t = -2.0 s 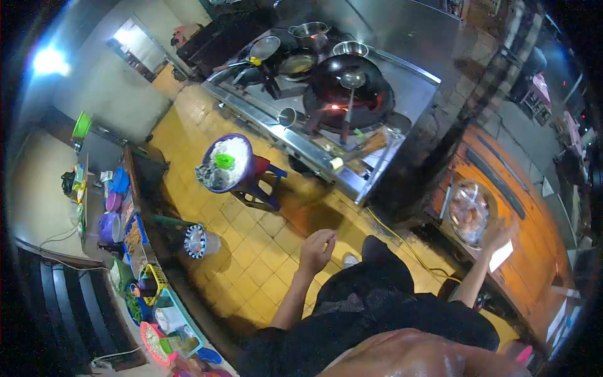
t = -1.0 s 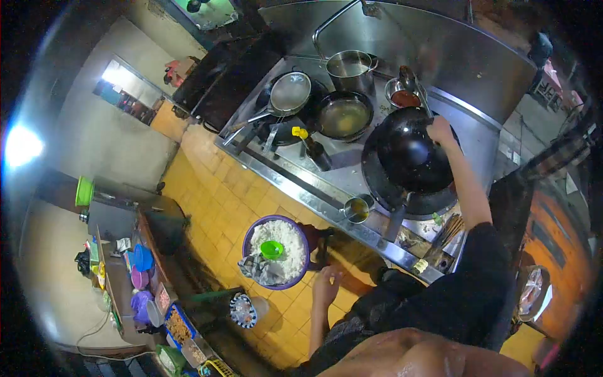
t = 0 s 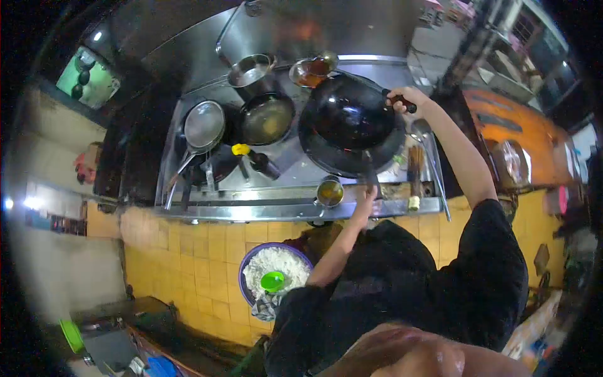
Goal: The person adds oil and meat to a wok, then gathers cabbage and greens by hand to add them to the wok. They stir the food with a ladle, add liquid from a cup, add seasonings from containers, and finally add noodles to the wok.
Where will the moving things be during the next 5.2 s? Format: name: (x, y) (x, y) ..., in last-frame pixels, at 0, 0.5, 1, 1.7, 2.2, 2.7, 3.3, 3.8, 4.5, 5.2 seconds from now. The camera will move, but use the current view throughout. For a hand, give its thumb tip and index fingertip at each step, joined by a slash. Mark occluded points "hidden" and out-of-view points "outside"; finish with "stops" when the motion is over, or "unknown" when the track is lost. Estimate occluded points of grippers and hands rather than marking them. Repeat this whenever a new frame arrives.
long metal ladle: (358, 80) (379, 120) (380, 124) (352, 88) (397, 131) (401, 135) (370, 82) (411, 153) hidden hidden
left hand: (375, 185)/(373, 187) (366, 184)/(365, 188) (370, 182)/(365, 184) (338, 245)/(341, 245) (353, 243)/(352, 244) (384, 228)/(378, 227) (369, 239)/(366, 239) (402, 243)/(400, 237) (391, 236)/(385, 227) (444, 364)/(444, 362)
right hand: (392, 93)/(392, 97) (406, 164)/(404, 150) (406, 171)/(408, 162) (378, 132)/(376, 118) (412, 174)/(413, 166) (416, 176)/(414, 163) (384, 128)/(386, 114) (409, 192)/(406, 187) (346, 356)/(342, 356) outside

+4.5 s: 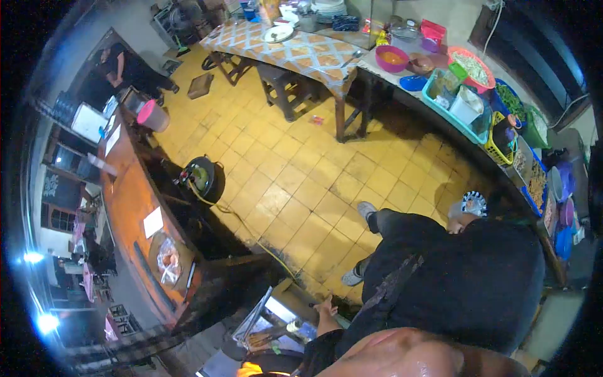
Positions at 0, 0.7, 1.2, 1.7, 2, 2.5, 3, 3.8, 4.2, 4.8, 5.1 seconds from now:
metal spoon: hidden (421, 64) (424, 60) (425, 58) (426, 55) (426, 58) (431, 55) (245, 288) outside outside (448, 148)
left hand: (326, 293)/(323, 298) (366, 118)/(362, 117) (405, 68)/(406, 70) (419, 67)/(416, 71) (422, 66)/(421, 69) (425, 64)/(424, 65) (405, 80)/(406, 83) (407, 312)/(404, 313) (435, 282)/(430, 282) (431, 259)/(427, 259) (448, 165)/(444, 170)
right hand: (446, 226)/(448, 226) (422, 67)/(423, 69) (423, 63)/(425, 64) (427, 54)/(427, 55) (429, 52)/(427, 52) (435, 61)/(435, 62) (440, 55)/(440, 57) (249, 267)/(253, 268) outside outside (443, 167)/(441, 166)

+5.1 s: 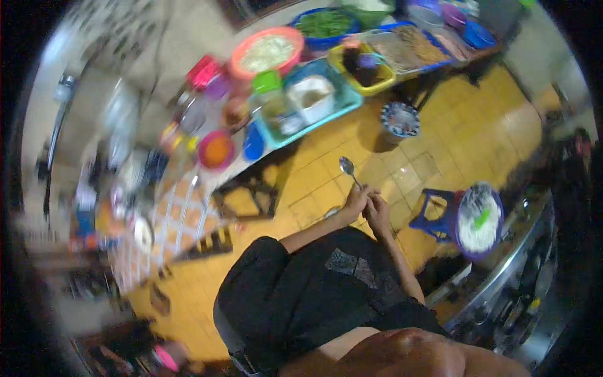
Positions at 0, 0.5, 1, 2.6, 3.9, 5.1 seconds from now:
long metal ladle: (458, 356) (458, 356) (458, 356) (458, 356) (458, 356) (456, 372)
metal spoon: (351, 172) (237, 113) hidden hidden hidden hidden
metal cup: (479, 314) (479, 314) (479, 314) (479, 314) (479, 314) (493, 328)
left hand: (368, 184)/(370, 189) (234, 115)/(238, 117) (247, 144)/(242, 143) (400, 256)/(399, 257) (484, 275)/(482, 274) (497, 323)/(499, 327)
right hand: (370, 198)/(367, 197) (347, 152)/(346, 146) (422, 45)/(424, 39) (397, 13)/(398, 16) (472, 375)/(464, 369) (440, 376)/outside

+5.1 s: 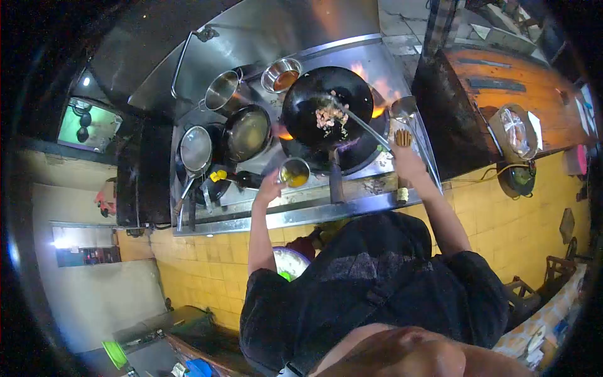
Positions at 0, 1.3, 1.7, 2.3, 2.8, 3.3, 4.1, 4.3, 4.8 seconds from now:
metal cup: (294, 172) (295, 155) (304, 188) (313, 188) (316, 188) (301, 195) (327, 250) (339, 247) (382, 232)
brown egg: hidden hidden hidden hidden (521, 129) (505, 142) (369, 191) (368, 188) (381, 230)
left hand: (288, 182)/(283, 164) (294, 165)/(290, 164) (305, 197)/(301, 197) (316, 198)/(308, 194) (316, 198)/(311, 192) (303, 206)/(294, 198) (326, 263)/(321, 249) (336, 259)/(333, 246) (374, 248)/(376, 233)
right hand: (398, 156)/(394, 144) (390, 164)/(392, 157) (510, 127)/(512, 124) (510, 125)/(511, 124) (516, 125)/(519, 126) (503, 144)/(501, 146) (366, 194)/(366, 185) (364, 189)/(365, 183) (376, 240)/(381, 234)

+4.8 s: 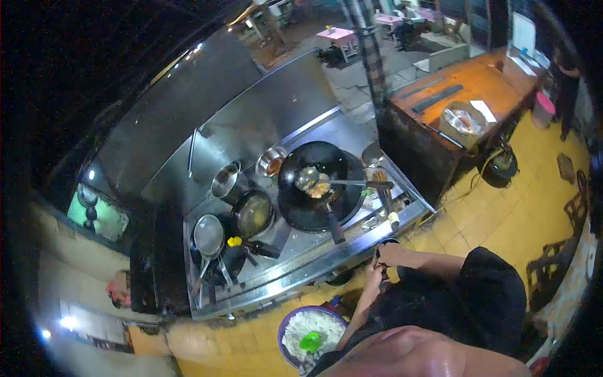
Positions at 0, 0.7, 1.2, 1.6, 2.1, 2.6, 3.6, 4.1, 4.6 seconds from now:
metal cup: (385, 250) (482, 280) (485, 359) (486, 366) (496, 277) (402, 251) (303, 209) (304, 212) (315, 247)
brown egg: (384, 250) (492, 280) (482, 367) outside hidden hidden hidden hidden hidden
small metal fork: hidden hidden hidden hidden (501, 289) (415, 252) (313, 203) (313, 212) hidden
left hand: (383, 264)/(380, 253) (479, 284)/(481, 278) (486, 355)/(488, 355) (488, 362)/(490, 361) (495, 278)/(490, 269) (392, 253)/(387, 246) (296, 217)/(291, 213) (296, 220)/(291, 219) (307, 253)/(303, 252)
right hand: (383, 260)/(386, 254) (486, 284)/(493, 279) (488, 368)/(486, 368) outside (505, 288)/(504, 286) (424, 248)/(418, 249) (317, 198)/(316, 200) (319, 205)/(315, 205) (366, 186)/(360, 182)

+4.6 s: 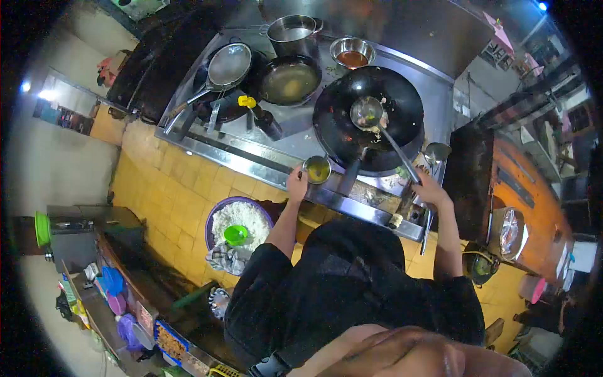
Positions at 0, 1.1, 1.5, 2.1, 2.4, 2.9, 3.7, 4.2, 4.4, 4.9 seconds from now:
metal cup: (317, 170) (309, 201) stops
left hand: (304, 168)/(301, 162) (283, 324)/(281, 321) outside/(263, 375) outside outside outside outside outside outside outside
right hand: (413, 183)/(412, 170) (377, 175)/(382, 161) (230, 292)/(220, 285) outside outside outside outside outside outside outside

